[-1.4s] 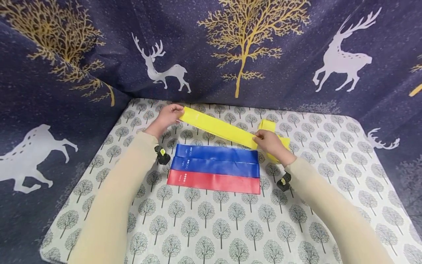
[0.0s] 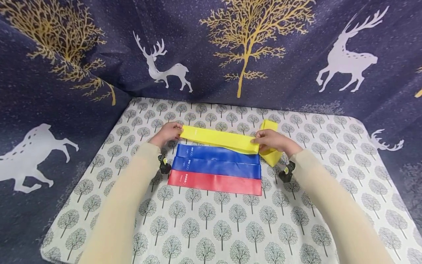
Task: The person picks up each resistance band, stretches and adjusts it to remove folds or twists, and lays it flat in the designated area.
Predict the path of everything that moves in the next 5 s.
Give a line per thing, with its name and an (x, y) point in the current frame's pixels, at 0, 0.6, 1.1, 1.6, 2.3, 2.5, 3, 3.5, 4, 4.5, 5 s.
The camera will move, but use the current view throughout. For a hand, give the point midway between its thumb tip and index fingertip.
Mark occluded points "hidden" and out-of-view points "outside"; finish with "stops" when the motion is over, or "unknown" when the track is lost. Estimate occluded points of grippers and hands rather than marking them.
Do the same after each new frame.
yellow resistance band: (271, 150) (271, 150) (271, 150) (271, 150) (271, 150) (271, 150) (271, 150) (271, 150) (271, 150) (271, 150) (281, 146)
right hand: (255, 143) (259, 138) (253, 135) (253, 142) (253, 140) (254, 141) (255, 143) (255, 143) (255, 143) (257, 141) (271, 136)

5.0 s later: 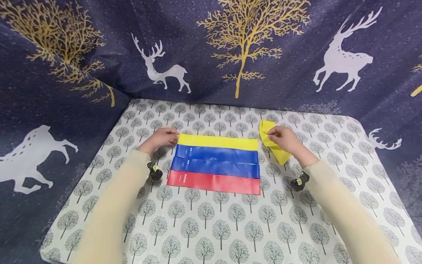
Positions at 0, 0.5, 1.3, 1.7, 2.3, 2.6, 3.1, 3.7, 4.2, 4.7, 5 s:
yellow resistance band: (273, 142) (273, 140) (274, 132) (270, 125) (261, 118) (250, 121) (248, 124) (241, 127) (234, 126) (235, 109) (239, 113)
left hand: (177, 135) (178, 127) (203, 121) (220, 115) (244, 107) (245, 108) (238, 113) (218, 122) (208, 127) (199, 106) (205, 112)
right hand: (268, 136) (279, 146) (279, 118) (278, 104) (259, 92) (245, 97) (251, 109) (264, 122) (260, 124) (270, 111) (275, 102)

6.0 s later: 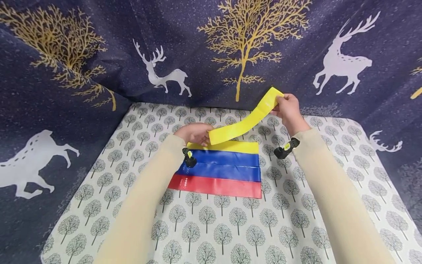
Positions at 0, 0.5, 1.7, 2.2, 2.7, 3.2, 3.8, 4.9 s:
yellow resistance band: (248, 123) (242, 126) (232, 124) (226, 125) (223, 129) (220, 133) stops
left hand: (215, 133) (209, 126) (198, 124) (190, 118) (185, 120) (182, 124) (182, 130) (183, 132)
right hand: (277, 97) (270, 104) (268, 116) (264, 123) (260, 132) (257, 138) stops

